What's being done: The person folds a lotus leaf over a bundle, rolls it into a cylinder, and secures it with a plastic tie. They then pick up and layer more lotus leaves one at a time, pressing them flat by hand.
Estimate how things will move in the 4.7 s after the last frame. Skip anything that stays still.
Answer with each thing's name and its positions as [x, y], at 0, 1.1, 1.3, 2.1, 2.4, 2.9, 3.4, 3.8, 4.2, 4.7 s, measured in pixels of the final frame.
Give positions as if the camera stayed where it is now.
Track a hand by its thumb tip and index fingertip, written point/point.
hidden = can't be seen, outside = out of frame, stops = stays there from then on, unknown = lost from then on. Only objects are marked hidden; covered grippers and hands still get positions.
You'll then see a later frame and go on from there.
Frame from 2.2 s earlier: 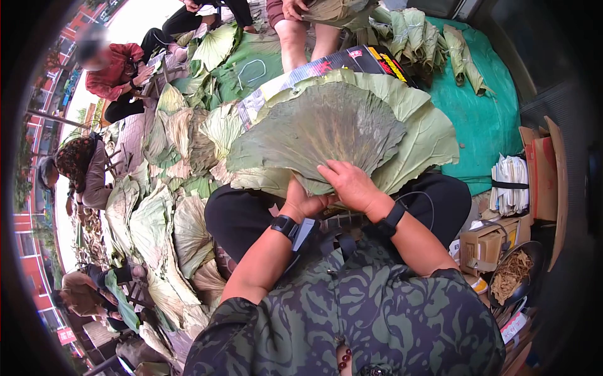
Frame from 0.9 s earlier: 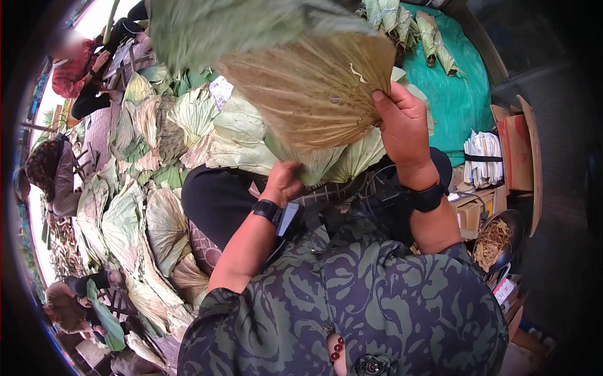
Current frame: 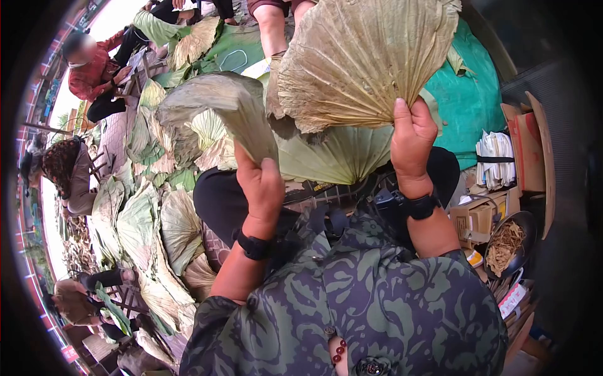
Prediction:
grey-green lotus leaf with pale underside: [224, 108] [391, 93] [353, 81] hidden hidden hidden hidden hidden hidden hidden
large tan lotus leaf: [366, 61] [421, 79] [381, 69] [358, 81] [382, 87] stops
wrinkled brown lotus leaf: hidden [292, 87] [234, 56] [340, 115] [327, 89] [314, 96] [313, 108] [317, 131] stops
left hand: [267, 159]/[253, 126] [262, 74]/[253, 69] [212, 53]/[209, 46] [326, 147]/[331, 146] [297, 113]/[311, 108] [332, 136]/[328, 115] [288, 126]/[266, 124] [283, 114]/[280, 112] stops
right hand: [400, 101]/[394, 87] [437, 121]/[435, 106] [397, 114]/[394, 103] [405, 108]/[382, 107] [378, 121]/[380, 103] [330, 104]/[333, 82] [338, 98]/[345, 80] [327, 105]/[336, 85] stops

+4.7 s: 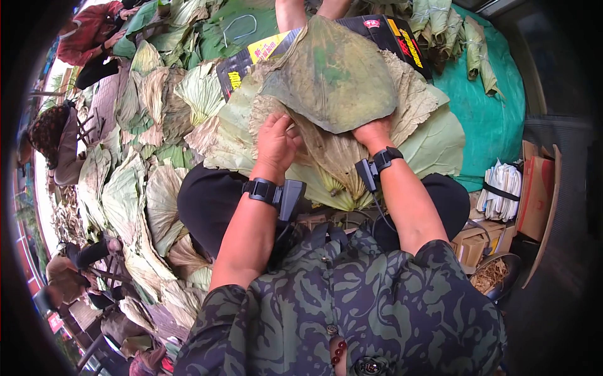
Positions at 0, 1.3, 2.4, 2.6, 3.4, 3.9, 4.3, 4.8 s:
wrinkled brown lotus leaf: [325, 146] [309, 113] [286, 98] [286, 98] [286, 98] [286, 98] hidden hidden
olive lotus leaf with green patch: [332, 77] [332, 77] [332, 77] [332, 77] [324, 84] [333, 113] [343, 84] [337, 106]
left hand: [288, 113]/[289, 115] [282, 125]/[272, 128] [310, 145]/[310, 111] [306, 140]/[302, 120] [301, 125]/[293, 116] [306, 106]/[322, 95] [317, 116]/[317, 107] [312, 127]/[303, 130]
right hand: [345, 108]/[362, 86] [346, 110]/[359, 85] outside [324, 42]/[313, 18] [312, 19]/[310, 19] [381, 140]/[394, 128] [383, 115]/[386, 105] [377, 122]/[401, 105]

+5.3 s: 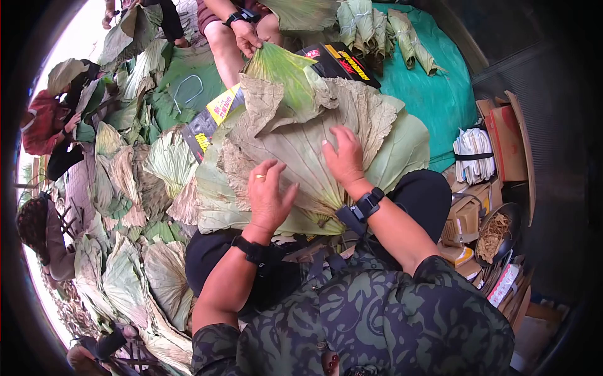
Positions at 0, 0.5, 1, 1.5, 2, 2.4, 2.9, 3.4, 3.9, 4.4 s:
yellow-green lotus leaf with brown edge: [283, 86] [277, 80] [283, 110] [293, 118] [302, 144] [289, 151] stops
ribbed grey-green lotus leaf: [301, 11] [301, 11] [301, 11] [301, 11] [301, 11] [301, 11] [301, 11] [301, 11] [301, 11] [295, 97]
left hand: [291, 185]/[282, 165] [288, 172]/[282, 157] [257, 140]/[248, 112] [258, 141]/[260, 123] [262, 158]/[253, 161] [266, 183]/[259, 182] [293, 242]/[291, 237] [308, 217]/[301, 202] [307, 203]/[301, 179] [312, 183]/[306, 166]
right hand: [323, 144]/[329, 127] [237, 99]/[257, 81] [302, 142]/[294, 138] [383, 135]/[346, 127] [346, 140]/[358, 121] [317, 188]/[313, 159] [339, 229]/[312, 208] [320, 216]/[306, 185] [250, 79]/[237, 72] [300, 48]/[300, 51]

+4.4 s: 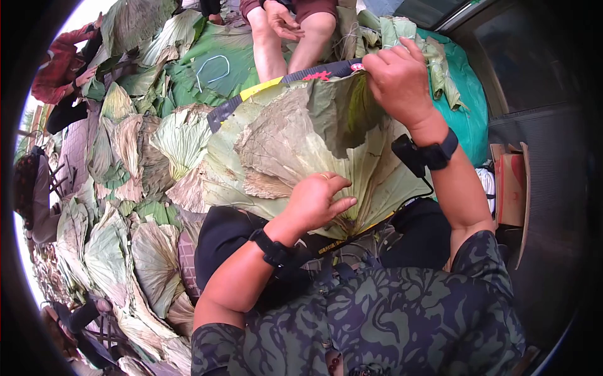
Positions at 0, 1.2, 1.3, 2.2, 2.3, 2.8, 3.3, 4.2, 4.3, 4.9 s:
ribbed grey-green lotus leaf: [347, 111] [332, 140] [331, 143] [324, 145] stops
left hand: [345, 201]/[342, 182] [310, 158]/[304, 155] [310, 159]/[303, 159] [292, 143]/[276, 119] [321, 161]/[318, 132] [305, 164]/[285, 135] [304, 166]/[285, 136] [302, 165]/[286, 135] [298, 164]/[281, 134] [301, 158]/[281, 125]
right hand: [374, 67]/[374, 70] [375, 143]/[379, 135] [369, 147]/[374, 145] [320, 183]/[322, 155] unknown

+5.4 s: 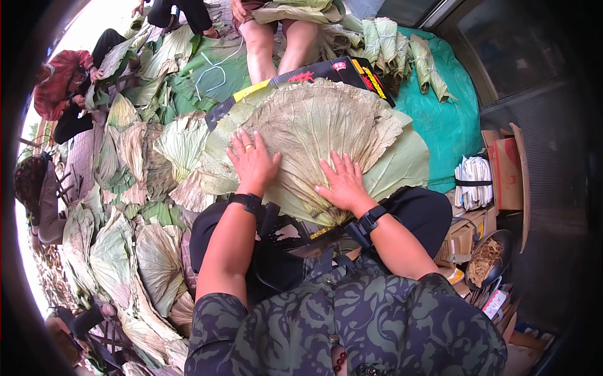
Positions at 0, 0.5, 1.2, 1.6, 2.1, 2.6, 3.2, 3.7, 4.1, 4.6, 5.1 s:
mauve-brown lotus leaf: hidden hidden hidden hidden hidden [291, 17] [291, 17] [291, 17] [291, 17] [291, 17] [299, 63]
left hand: [278, 154]/[257, 131] [313, 201]/[315, 177] [315, 199]/[317, 175] [316, 194]/[316, 176] [315, 198]/[314, 175] [313, 195]/[312, 173] [314, 191]/[314, 181] [314, 195]/[311, 180] [314, 192]/[310, 175] stops

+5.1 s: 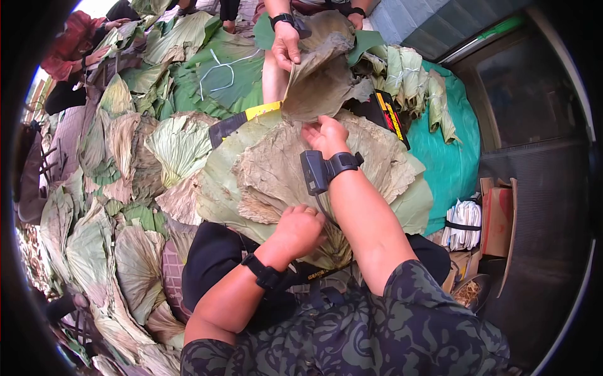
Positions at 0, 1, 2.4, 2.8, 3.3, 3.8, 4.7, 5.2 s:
mauve-brown lotus leaf: [318, 83] [332, 170] [323, 185] [309, 186] stops
small fan-shaped brown lotus leaf: hidden hidden hidden hidden [323, 75] [323, 75] [372, 111] [340, 167]
left hand: [320, 238]/[321, 215] [299, 185]/[313, 186] [316, 181]/[322, 160] [299, 168]/[282, 136] [323, 170]/[320, 140] [284, 175]/[276, 144] [334, 193]/[319, 177] [311, 188]/[285, 155]
right hand: [319, 115]/[317, 115] [376, 204]/[371, 212] [369, 179]/[386, 157] [337, 172]/[343, 146] [341, 170]/[346, 143] [361, 171]/[368, 145] [394, 153]/[391, 149] [359, 205]/[362, 203]

